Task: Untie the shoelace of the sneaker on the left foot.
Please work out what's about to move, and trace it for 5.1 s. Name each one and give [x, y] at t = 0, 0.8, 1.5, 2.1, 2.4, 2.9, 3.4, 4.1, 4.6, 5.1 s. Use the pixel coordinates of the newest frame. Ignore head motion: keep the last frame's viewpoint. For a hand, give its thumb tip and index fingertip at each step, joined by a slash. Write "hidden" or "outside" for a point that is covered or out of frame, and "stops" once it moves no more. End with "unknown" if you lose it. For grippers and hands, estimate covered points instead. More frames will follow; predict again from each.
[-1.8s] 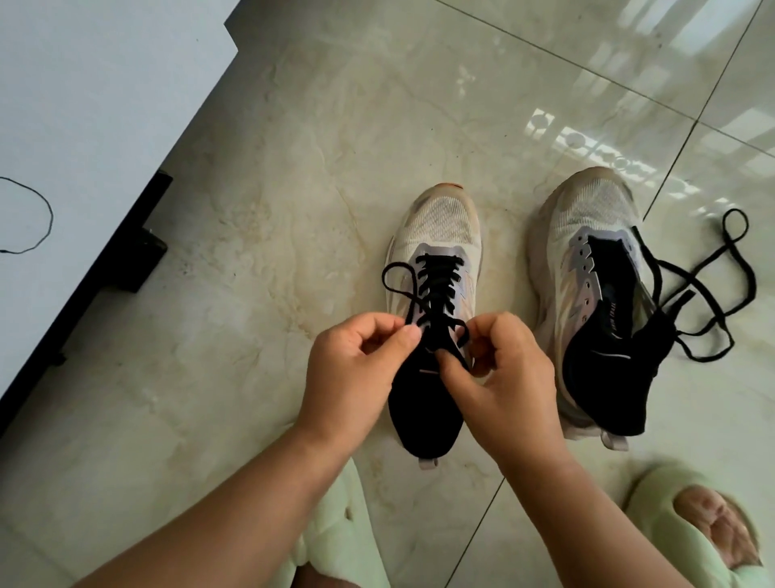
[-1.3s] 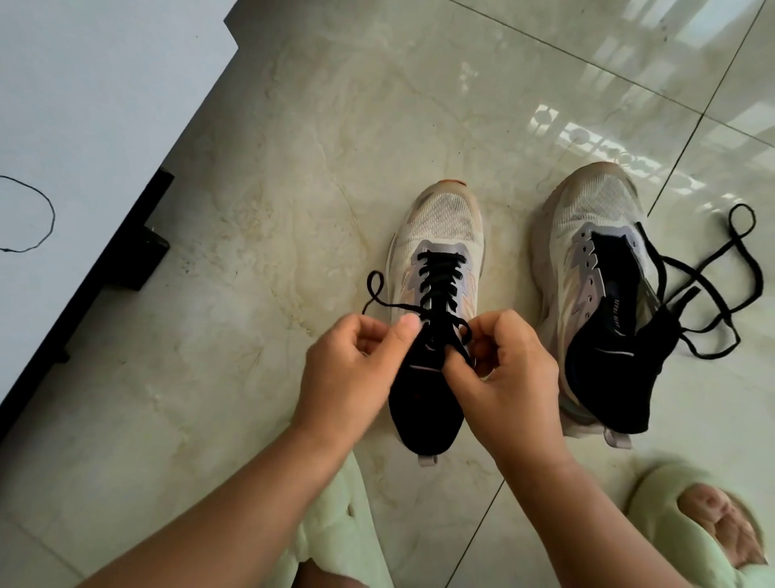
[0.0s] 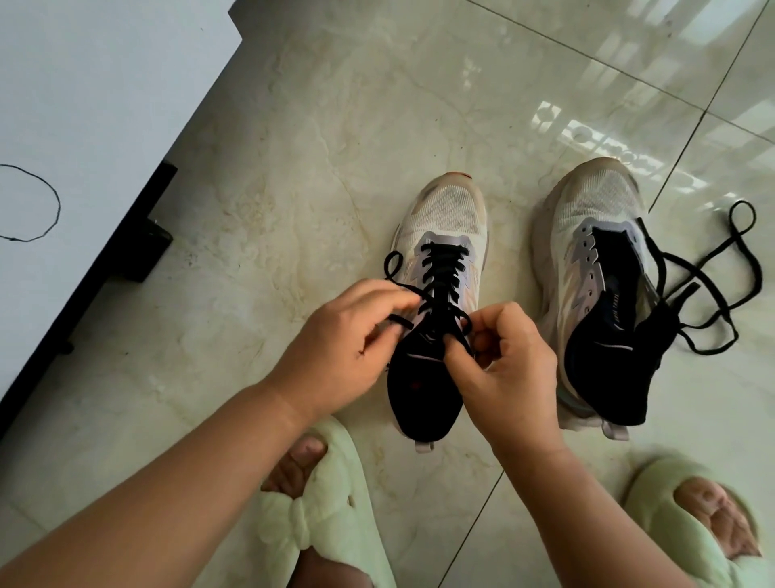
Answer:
black shoelace: [436, 304] [437, 306] [446, 306] [447, 301] [446, 302] [453, 305] [451, 301] [448, 308] stops
left hand: [392, 322]/[415, 296] [414, 321]/[409, 314] [401, 318]/[441, 296] [400, 315]/[432, 293] [403, 316]/[427, 286] [429, 326]/[441, 294] [409, 319]/[436, 293] stops
right hand: [446, 337]/[462, 333] [443, 333]/[460, 331] [476, 310]/[481, 314] [462, 311]/[471, 327] [484, 298]/[496, 317] [453, 315]/[473, 356] [483, 311]/[489, 336] [469, 335]/[471, 327] [503, 339]/[506, 345] [468, 328]/[464, 324]

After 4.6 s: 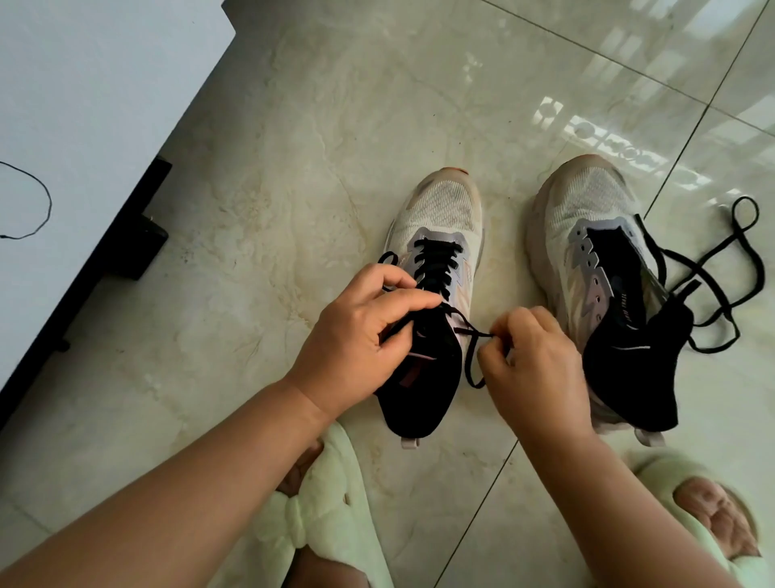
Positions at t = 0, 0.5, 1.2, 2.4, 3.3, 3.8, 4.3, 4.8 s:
black shoelace: [444, 308] [444, 306] [442, 307] [441, 311] [425, 308] [418, 313] [425, 304] [438, 301]
left hand: [402, 316]/[435, 291] [403, 318]/[435, 291] [404, 319]/[432, 291] [420, 328]/[427, 287] [414, 319]/[403, 307] [400, 327]/[403, 311] [397, 323]/[400, 302] [402, 324]/[405, 300]
right hand: [501, 337]/[503, 343] [464, 326]/[461, 322] [459, 333]/[449, 321] [472, 342]/[486, 352] [436, 299]/[433, 304] [428, 293]/[417, 295] [440, 297]/[429, 265] [481, 251]/[467, 248]

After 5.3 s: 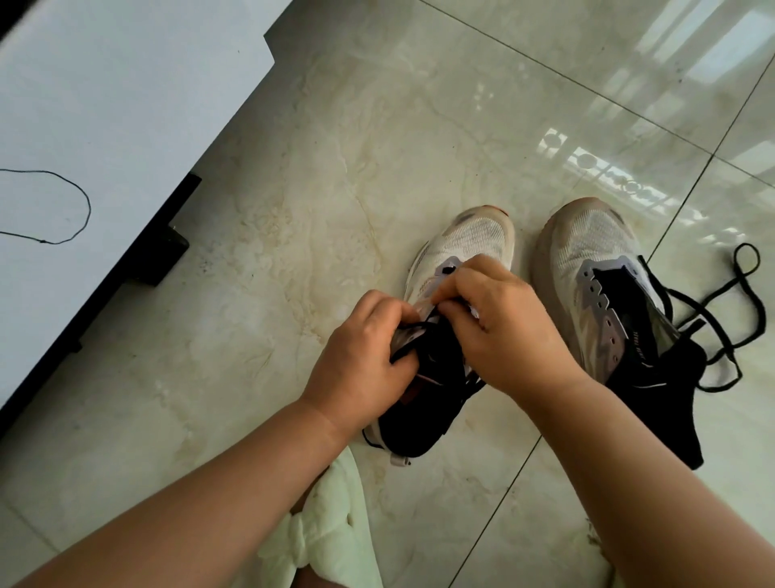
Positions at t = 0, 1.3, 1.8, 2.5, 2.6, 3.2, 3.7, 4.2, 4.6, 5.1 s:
black shoelace: [434, 325] [428, 321] [431, 324] [453, 297] [453, 296] [454, 296] [458, 295] [456, 303] stops
left hand: [412, 347]/[417, 322] [413, 349]/[416, 325] [418, 346]/[409, 334] [437, 309]/[426, 318] [427, 307]/[427, 318] [398, 298]/[390, 274] [426, 327]/[440, 318] [438, 326]/[436, 327] [411, 321]/[420, 318] [423, 324]/[434, 313]
right hand: [448, 300]/[435, 300] [453, 305]/[414, 277] [438, 318]/[422, 317] [468, 306]/[476, 295] [444, 335]/[457, 339] [413, 344]/[422, 365] [429, 341]/[439, 351] [469, 335]/[467, 346] [473, 339]/[485, 341] [470, 345]/[462, 334]

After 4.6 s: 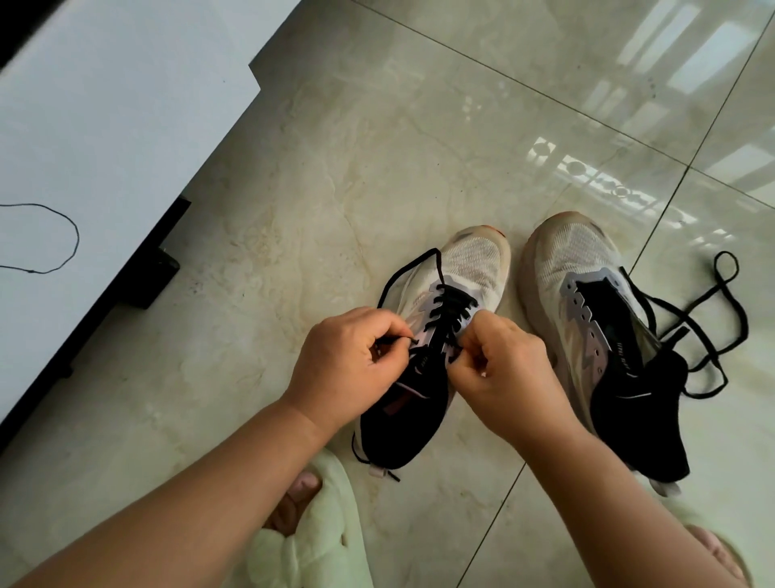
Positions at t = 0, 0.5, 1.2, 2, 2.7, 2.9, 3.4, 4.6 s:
white mesh sneaker with black collar: [432, 347] [433, 343] [441, 345] [432, 337] [426, 333] stops
left hand: [399, 338]/[407, 335] [410, 341]/[421, 329] [424, 369]/[428, 331] [394, 354]/[407, 323] [393, 354]/[404, 321] [394, 352]/[406, 319] stops
right hand: [460, 354]/[472, 356] [458, 360]/[449, 350] [463, 361]/[463, 361] [495, 372]/[504, 374] [495, 377]/[503, 378] [464, 361]/[466, 342] [465, 350]/[470, 355] [451, 343]/[446, 325]

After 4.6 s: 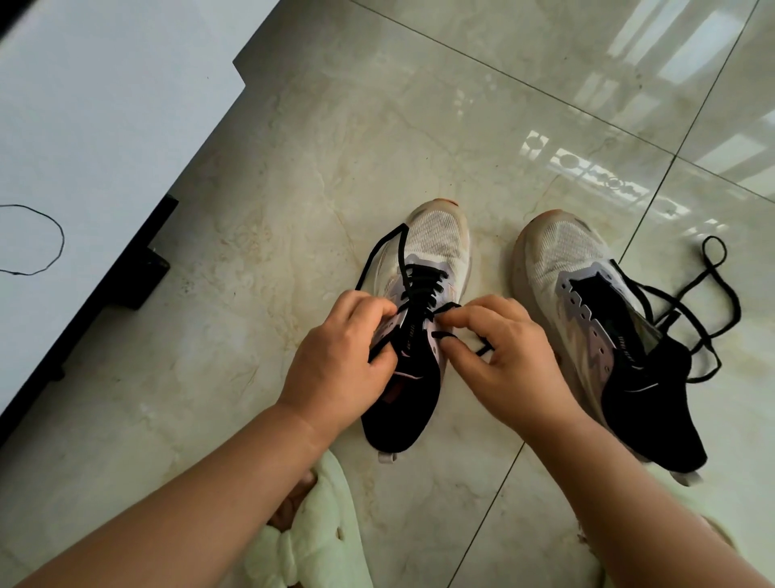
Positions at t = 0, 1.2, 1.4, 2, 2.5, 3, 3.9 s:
right hand: [441, 335]/[436, 318] [443, 290]/[431, 286] [424, 301]/[425, 306] [443, 306]/[451, 305] [432, 305]/[444, 318] [424, 305]/[446, 330] [442, 318]/[441, 316]

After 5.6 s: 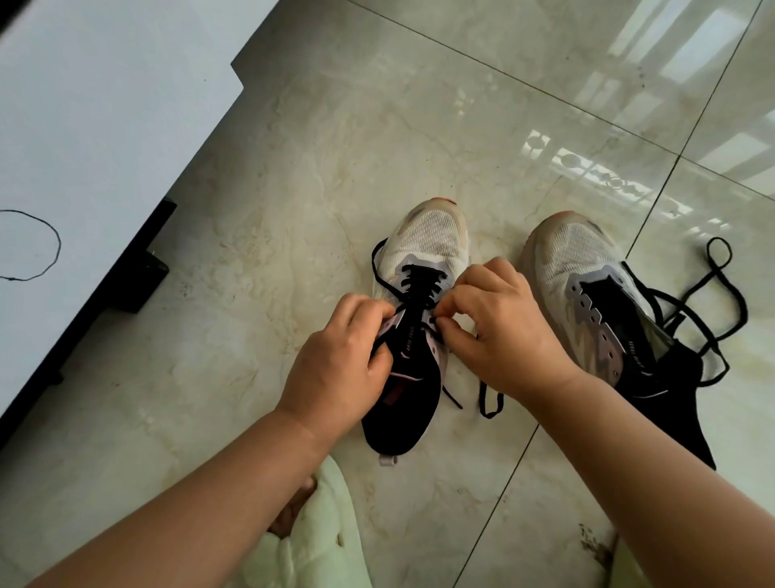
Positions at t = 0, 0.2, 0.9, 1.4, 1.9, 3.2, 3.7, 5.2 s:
black shoelace: [421, 304] [421, 305] [429, 306] [438, 311] [428, 307] [443, 302] [439, 299] [428, 297]
left hand: [380, 344]/[391, 315] [379, 343]/[391, 314] [381, 343]/[393, 314] [377, 346]/[392, 318] [379, 345]/[390, 316] [409, 298]/[406, 300] [417, 306]/[413, 316] [388, 291]/[377, 307]
right hand: [442, 319]/[440, 317] [442, 324]/[440, 320] [441, 321]/[438, 312] [478, 329]/[484, 339] [441, 318]/[440, 321] [437, 331]/[466, 321] [437, 343]/[468, 356] [450, 349]/[472, 356]

